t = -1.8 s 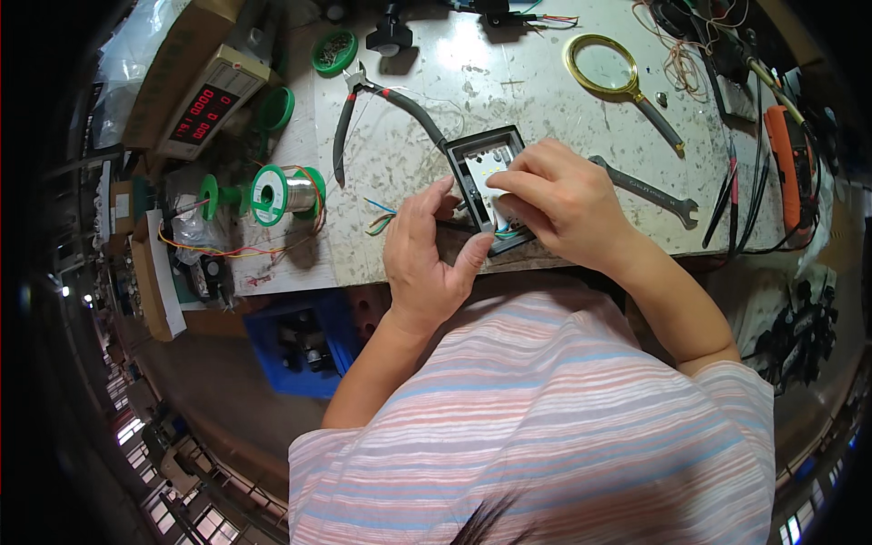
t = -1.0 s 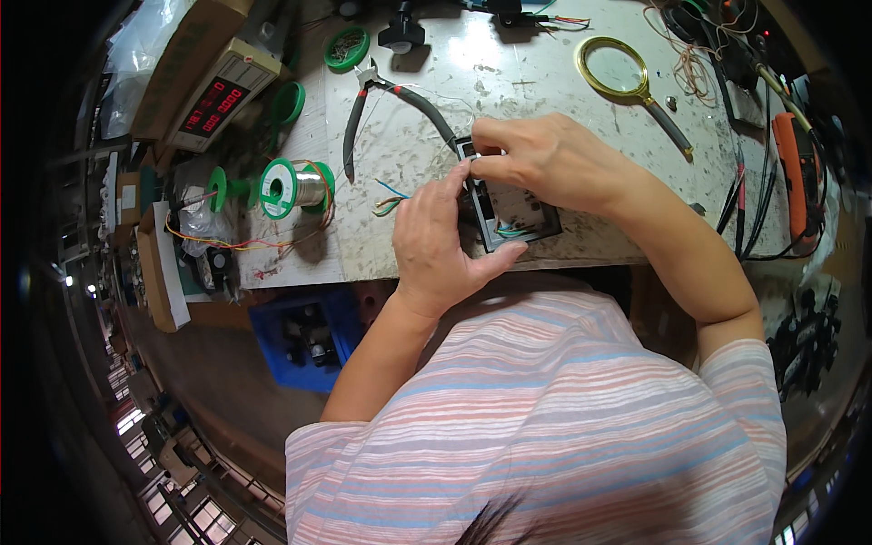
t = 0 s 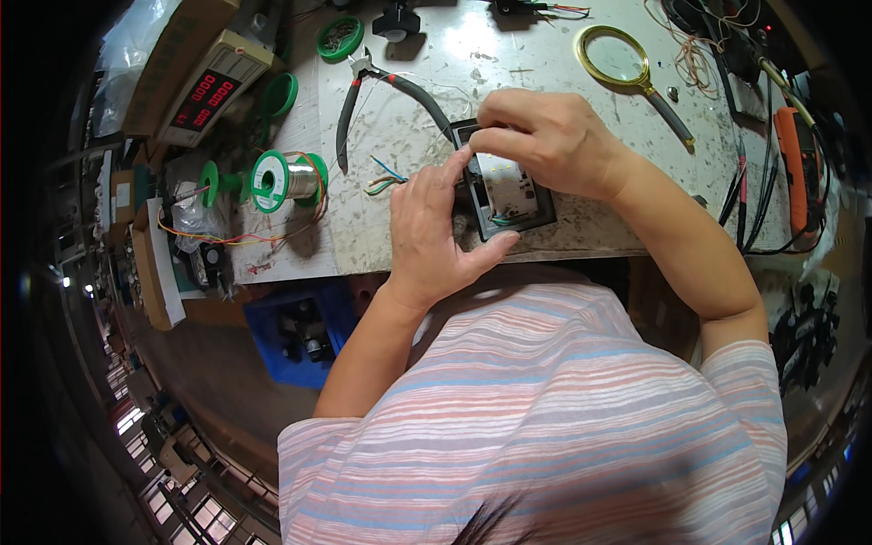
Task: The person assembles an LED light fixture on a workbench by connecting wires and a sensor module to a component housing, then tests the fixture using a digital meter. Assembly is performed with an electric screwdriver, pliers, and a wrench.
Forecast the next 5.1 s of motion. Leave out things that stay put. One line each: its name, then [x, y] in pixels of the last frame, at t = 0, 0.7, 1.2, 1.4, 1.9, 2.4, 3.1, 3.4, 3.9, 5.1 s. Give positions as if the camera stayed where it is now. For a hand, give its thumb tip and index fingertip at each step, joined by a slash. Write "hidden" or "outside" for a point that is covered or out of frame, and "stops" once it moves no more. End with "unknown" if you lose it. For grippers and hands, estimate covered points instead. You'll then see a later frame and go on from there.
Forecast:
black LED light housing: [503, 181] [505, 175] [507, 173] [504, 169] [487, 165] [488, 167] [490, 182] [482, 180] [476, 167] [491, 185]
left hand: [504, 238]/[464, 149] [511, 238]/[450, 144] [526, 239]/[473, 154] [534, 211]/[473, 147] [511, 185]/[453, 141] [486, 175]/[462, 147] [524, 214]/[477, 156] [508, 198]/[480, 151] [503, 186]/[482, 146] [482, 202]/[457, 170]
right hand: [500, 148]/[480, 146] [511, 164]/[487, 149] [522, 142]/[487, 131] [521, 130]/[498, 116] [511, 134]/[500, 121] [504, 129]/[492, 119] [496, 165]/[497, 143] [481, 181]/[482, 160] [484, 177]/[484, 162] [483, 155]/[496, 152]

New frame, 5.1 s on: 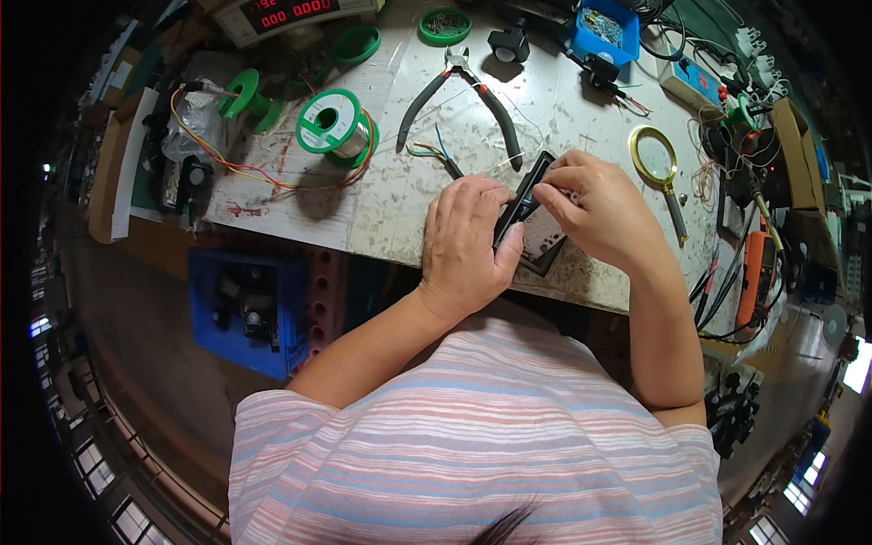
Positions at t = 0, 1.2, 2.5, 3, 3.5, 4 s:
black LED light housing: [540, 221] [550, 221] [575, 231] stops
small threaded metal fitting: hidden hidden [576, 191] [540, 167] hidden hidden
left hand: [516, 232]/[509, 196] [525, 224]/[513, 200] [507, 227]/[520, 191] [503, 234]/[500, 199] [502, 208]/[499, 187] [544, 116]/[539, 105]
right hand: [540, 193]/[544, 194] [560, 191]/[568, 181] [631, 199]/[590, 181] [548, 195]/[538, 177] [511, 221]/[500, 209] [640, 235]/[648, 216]

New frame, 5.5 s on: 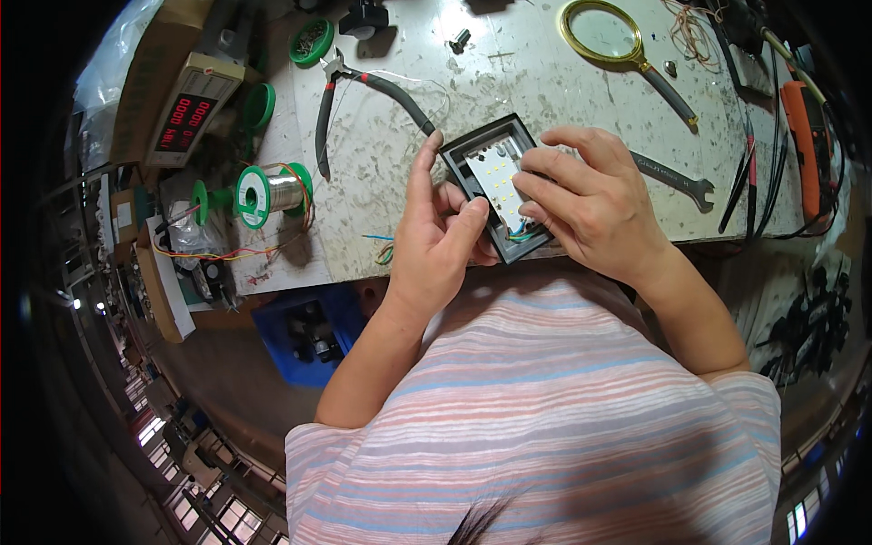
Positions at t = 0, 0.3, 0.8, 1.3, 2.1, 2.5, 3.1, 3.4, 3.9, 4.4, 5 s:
left hand: [484, 205]/[438, 143] [467, 192]/[431, 142] [432, 210]/[389, 156] [441, 240]/[448, 215] [532, 249]/[462, 152] [516, 243]/[456, 148] [531, 260]/[468, 169] [528, 259]/[460, 162] [530, 255]/[457, 163] [530, 255]/[458, 155] [530, 254]/[458, 171]
right hand: [529, 210]/[527, 181] [526, 189]/[519, 168] [571, 145]/[546, 119] [572, 157]/[559, 144] [597, 184]/[600, 174] [670, 148]/[672, 136] [420, 122]/[415, 109] [542, 165]/[539, 145] [515, 237]/[507, 192] [518, 216]/[512, 181] [577, 184]/[547, 166]

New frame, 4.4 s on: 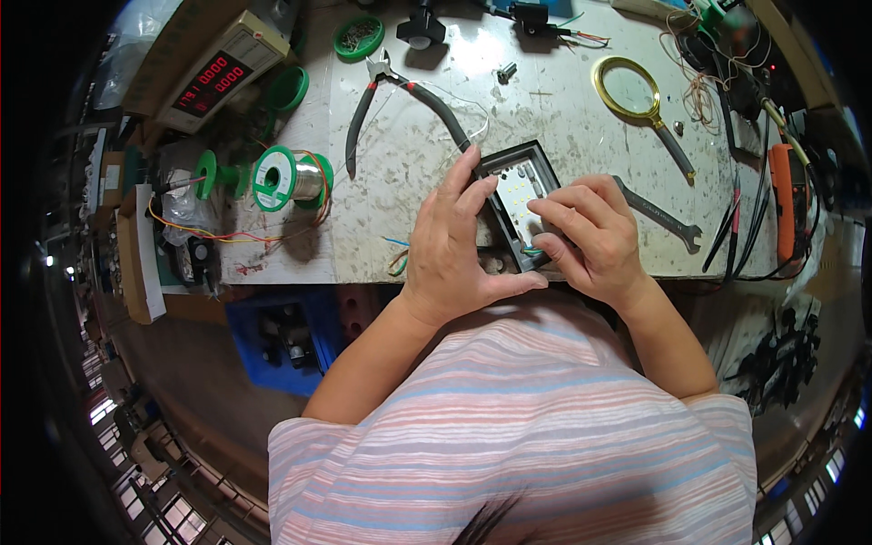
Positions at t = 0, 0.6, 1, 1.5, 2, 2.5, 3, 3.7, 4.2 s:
black sensor module with red wires: [530, 18] [530, 18] [530, 18] [530, 18] [531, 21] [503, 77] [433, 259] [368, 198] hidden
small threaded metal fitting: [507, 72] [507, 72] [507, 72] [507, 72] [507, 72] [507, 72] [507, 72] [511, 107] [513, 143]
left hand: [538, 279]/[494, 177] [537, 278]/[490, 192] [517, 268]/[500, 222] [508, 263]/[499, 235] [501, 260]/[496, 238] [476, 256]/[453, 221] [476, 279]/[433, 223] [400, 200]/[361, 177] [437, 200]/[396, 163]
right hand: [534, 241]/[535, 208] [586, 219]/[568, 199] [580, 215]/[567, 206] [595, 159]/[590, 155] [554, 49]/[553, 31] [541, 126]/[539, 100] [502, 273]/[481, 248] [508, 82]/[498, 80] [525, 145]/[514, 132]

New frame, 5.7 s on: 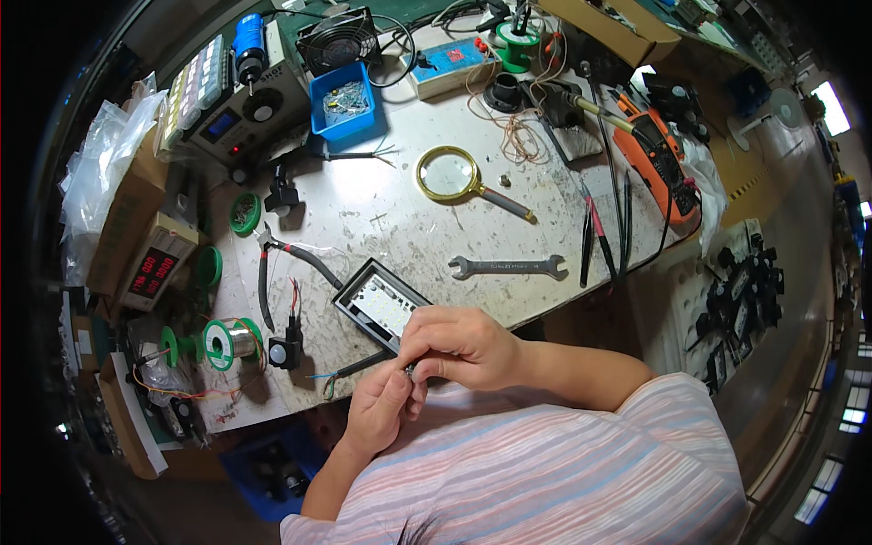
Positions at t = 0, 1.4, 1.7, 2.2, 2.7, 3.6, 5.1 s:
cutting pliers with black and red handles: [282, 260] [282, 260] [282, 260] [282, 260] [282, 260] [282, 260] [210, 237]
small threaded metal fitting: [410, 369] [443, 311] [402, 272] [398, 326] [393, 340] hidden [338, 351]
steel open-end wrench: [508, 267] [490, 241] stops
left hand: [394, 373]/[421, 385] [445, 322]/[440, 311] [409, 284]/[404, 276] [409, 333]/[396, 321] [399, 345]/[390, 333] [385, 341]/[379, 333] [351, 349]/[341, 345]
right hand: [412, 377]/[405, 364] [507, 247]/[500, 230] [518, 239]/[507, 227] [433, 333]/[417, 332] [394, 351]/[386, 333] [388, 347]/[373, 331] [206, 235]/[202, 227]

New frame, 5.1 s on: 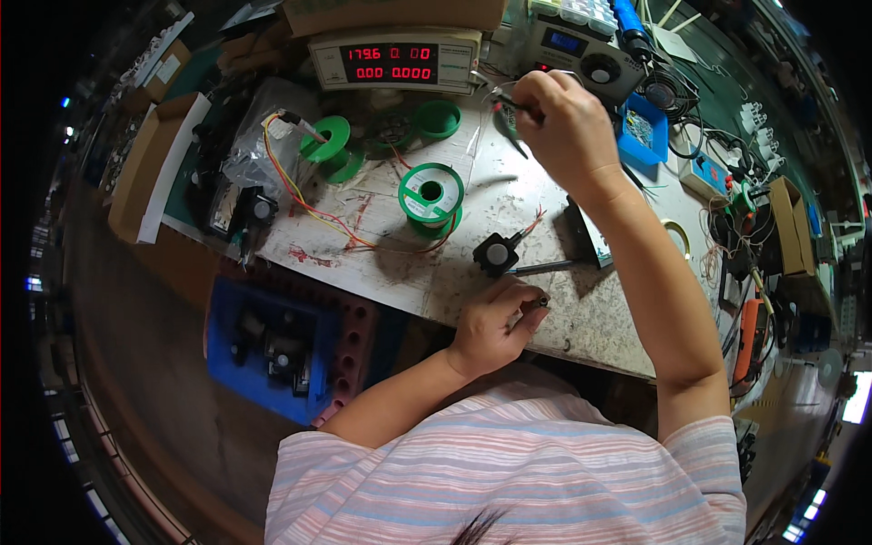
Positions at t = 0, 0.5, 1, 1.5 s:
cutting pliers with black and red handles: [508, 110] [670, 235] [646, 341] [610, 323]
small threaded metal fitting: [537, 302] [593, 309] [627, 369] [598, 321]
left hand: [543, 309]/[538, 300] [593, 323]/[595, 306] [614, 379]/[627, 364] [602, 330]/[600, 331]
right hand: [517, 108]/[520, 98] [688, 247]/[696, 233] [646, 361]/[656, 341] [627, 369]/[637, 336]

